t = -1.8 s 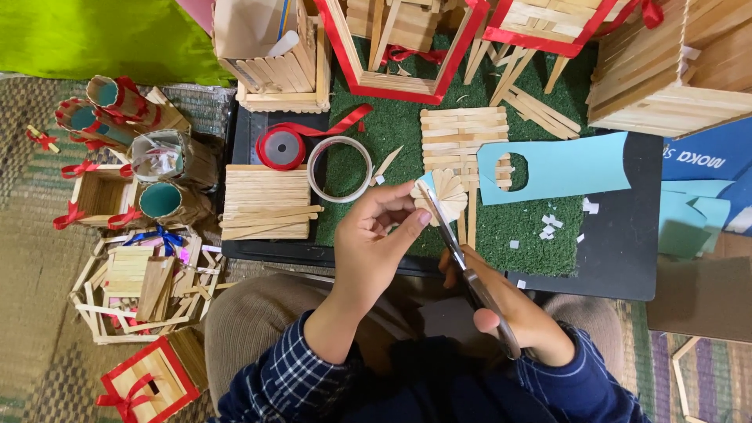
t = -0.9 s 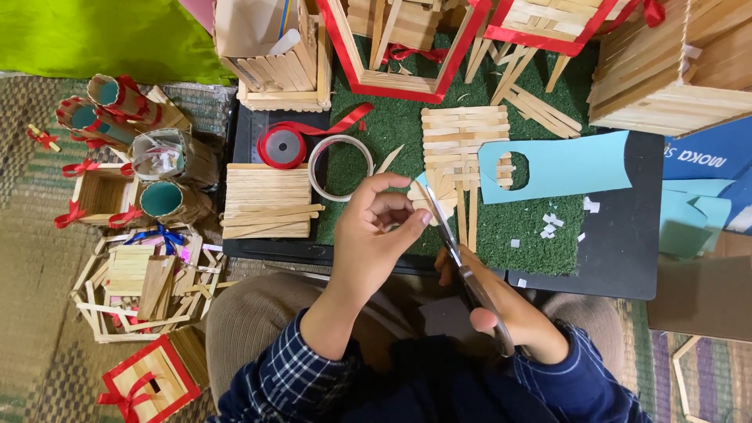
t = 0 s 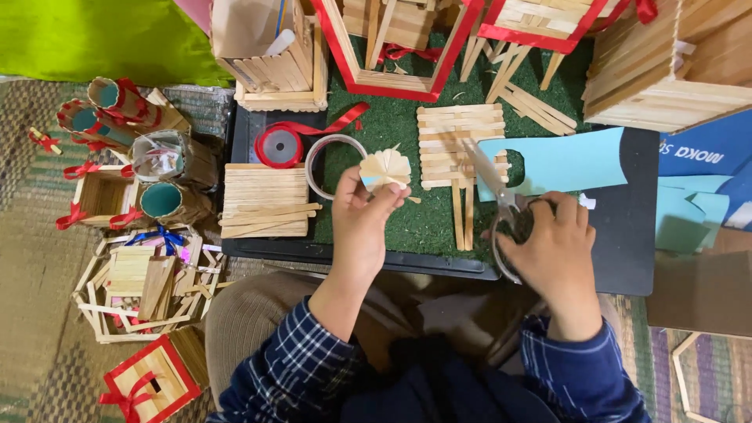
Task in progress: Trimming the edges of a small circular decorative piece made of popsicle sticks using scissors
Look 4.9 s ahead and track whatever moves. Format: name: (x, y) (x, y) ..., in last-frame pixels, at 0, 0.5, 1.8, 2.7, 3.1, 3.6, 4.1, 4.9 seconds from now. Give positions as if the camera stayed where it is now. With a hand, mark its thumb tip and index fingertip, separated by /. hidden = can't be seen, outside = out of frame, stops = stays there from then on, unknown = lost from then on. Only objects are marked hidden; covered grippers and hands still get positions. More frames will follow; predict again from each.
metal scissors with dark handles: (505, 204) (507, 197) (507, 197) (504, 201) (488, 242) (474, 255) stops
round popsicle-stick flower ornament: (385, 172) (451, 216) (467, 227) (414, 189) (407, 194) (419, 204) (417, 199) (416, 195)
left hand: (401, 188)/(382, 168) (468, 228)/(450, 221) (472, 230)/(478, 221) (436, 195)/(419, 173) (432, 199)/(411, 177) (444, 210)/(421, 186) (440, 205)/(418, 181) (439, 206)/(419, 173)
right hand: (496, 240)/(532, 212) (482, 216)/(479, 208) (492, 223)/(491, 227) (508, 234)/(538, 216) (498, 303)/(453, 251) (498, 314)/(443, 258) (498, 320)/(446, 260) (499, 316)/(453, 260)

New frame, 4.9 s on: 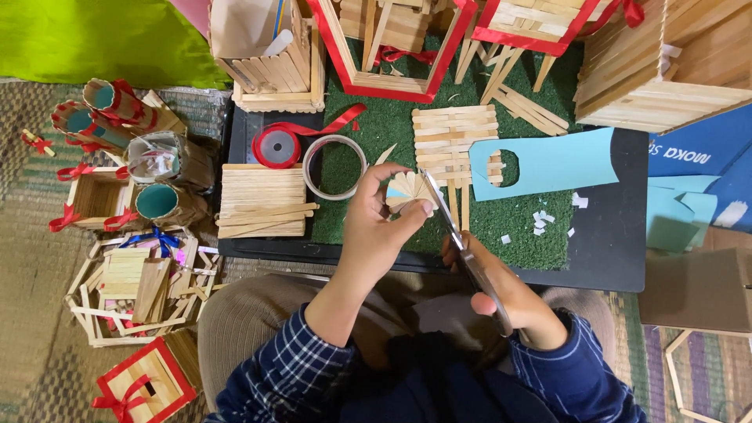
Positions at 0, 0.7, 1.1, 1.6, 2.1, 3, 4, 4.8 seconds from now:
metal scissors with dark handles: (464, 253) (478, 237) (477, 236) (472, 240) (471, 238) (469, 238) (469, 237) (516, 181)
round popsicle-stick flower ornament: (410, 194) (401, 158) (443, 154) (442, 160) (446, 158) (449, 161) (447, 164) (418, 166)
left hand: (434, 205)/(413, 173) (407, 176)/(374, 132) (434, 175)/(422, 136) (432, 177)/(423, 149) (431, 177)/(422, 159) (436, 180)/(426, 162) (438, 181)/(427, 165) (432, 177)/(419, 166)
right hand: (493, 314)/(448, 259) (504, 290)/(456, 242) (501, 285)/(457, 243) (503, 290)/(451, 249) (503, 285)/(447, 246) (494, 286)/(446, 248) (496, 290)/(445, 245) (510, 205)/(543, 198)

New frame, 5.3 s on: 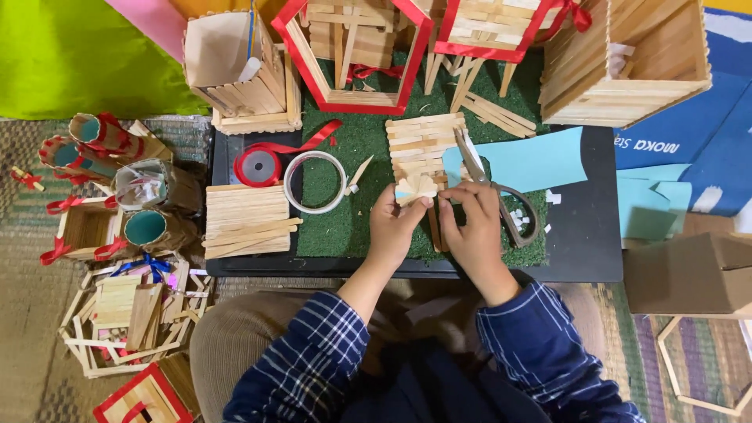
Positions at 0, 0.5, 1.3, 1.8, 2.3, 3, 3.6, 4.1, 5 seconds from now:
metal scissors with dark handles: (488, 188) (488, 188) (488, 188) (488, 188) (486, 188) (494, 188) (506, 179) stops
round popsicle-stick flower ornament: (416, 188) (422, 196) (429, 209) (428, 208) (415, 198) (402, 186) (405, 184) (413, 184) (425, 189)
left hand: (428, 201)/(419, 191) (432, 207)/(426, 189) (443, 211)/(440, 206) (445, 209)/(440, 207) (431, 201)/(426, 189) (408, 196)/(394, 176) (398, 193)/(401, 181) (400, 187)/(400, 168) (409, 189)/(413, 171)
right hand: (446, 200)/(441, 192) (447, 199)/(445, 197) (452, 204)/(452, 206) (459, 203)/(457, 204) (494, 193)/(506, 181) (491, 208)/(515, 194) (501, 198)/(529, 187) (496, 199)/(522, 189) (468, 198)/(473, 181)

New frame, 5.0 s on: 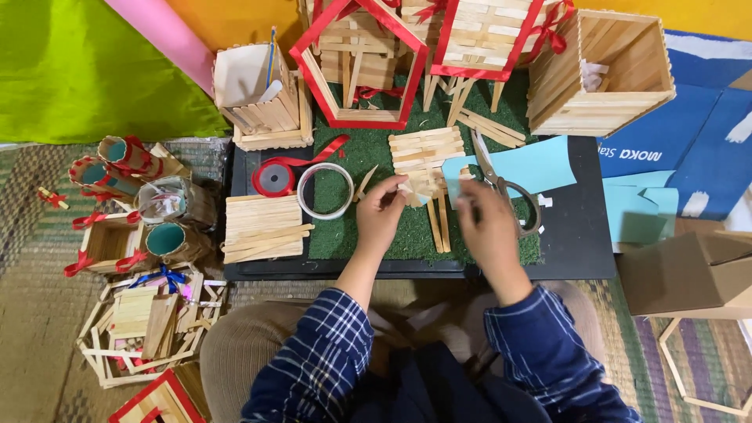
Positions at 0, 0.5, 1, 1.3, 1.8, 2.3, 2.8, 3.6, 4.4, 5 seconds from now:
metal scissors with dark handles: (495, 182) (495, 182) (495, 182) (495, 182) (495, 182) (495, 182) (491, 191) (485, 227) (465, 233) (504, 210)
round popsicle-stick flower ornament: (417, 190) (420, 199) (421, 201) (419, 198) (414, 200) (403, 208) (400, 202) stops
pointed popsicle stick piece: (365, 181) (365, 181) (365, 181) (365, 181) (365, 181) (365, 181) (363, 172) (409, 186) (431, 203) (457, 228)
left hand: (405, 197)/(408, 180) (414, 206)/(414, 175) (421, 207)/(424, 187) (416, 203)/(417, 179) (413, 202)/(416, 186) (399, 192)/(403, 186) (357, 189)/(363, 175) (413, 194)/(413, 178) (429, 210)/(433, 195) (441, 227)/(453, 225)
right hand: (457, 201)/(461, 186) (431, 205)/(432, 200) (431, 205)/(432, 203) (430, 206)/(430, 205) (429, 210)/(430, 190) (432, 228)/(432, 219) (487, 222)/(520, 208) (468, 245)/(477, 237) (476, 259)/(437, 245) (470, 232)/(463, 238)

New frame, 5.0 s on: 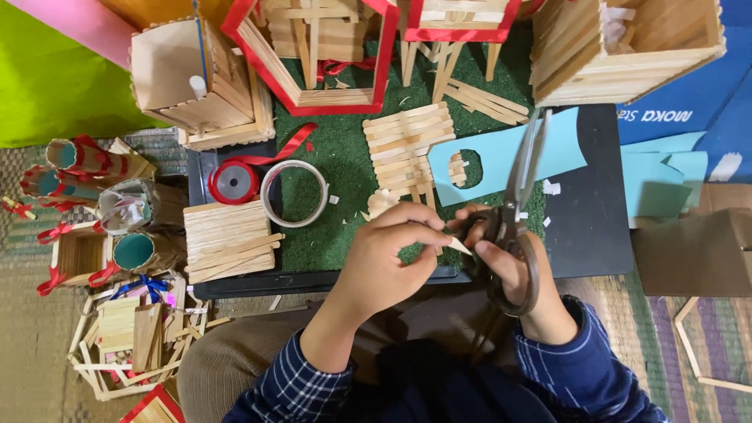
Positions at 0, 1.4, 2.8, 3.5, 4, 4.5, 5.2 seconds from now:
metal scissors with dark handles: (515, 214) (459, 259) (457, 254) stops
pointed popsicle stick piece: (454, 244) (412, 202) (433, 187) (440, 182) (443, 178) stops
left hand: (434, 243)/(449, 243) (417, 215)/(411, 183) (424, 224)/(423, 208) (434, 224)/(422, 209) (432, 220)/(429, 208) (433, 221)/(428, 207) (430, 216)/(424, 203)
right hand: (472, 241)/(464, 245) (462, 298)/(432, 260) (461, 293)/(427, 253) (462, 293)/(426, 250) (466, 295)/(427, 250) (468, 301)/(428, 255) (476, 307)/(438, 264)

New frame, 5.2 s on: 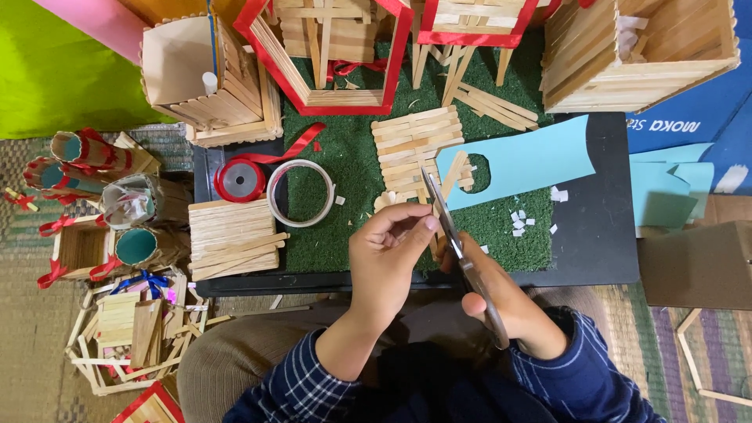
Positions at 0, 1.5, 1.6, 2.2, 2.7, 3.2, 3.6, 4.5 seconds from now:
metal scissors with dark handles: (463, 260) (461, 264) (461, 264) (461, 259) (462, 260) (459, 262) (455, 252) (521, 222)
pointed popsicle stick piece: (451, 180) (462, 189) (461, 189) (464, 188) (464, 199) (461, 202) hidden hidden
left hand: (436, 222)/(431, 208) (429, 228)/(431, 216) (428, 234)/(432, 219) (431, 227)/(431, 214) (425, 228)/(429, 216) (420, 229)/(424, 220) (407, 215)/(414, 205) (469, 252)/(476, 235)
right hand: (482, 315)/(443, 269) (477, 311)/(431, 257) (477, 307)/(431, 256) (479, 303)/(433, 262) (482, 306)/(435, 263) (481, 305)/(433, 261) (474, 297)/(439, 267) (480, 240)/(479, 243)

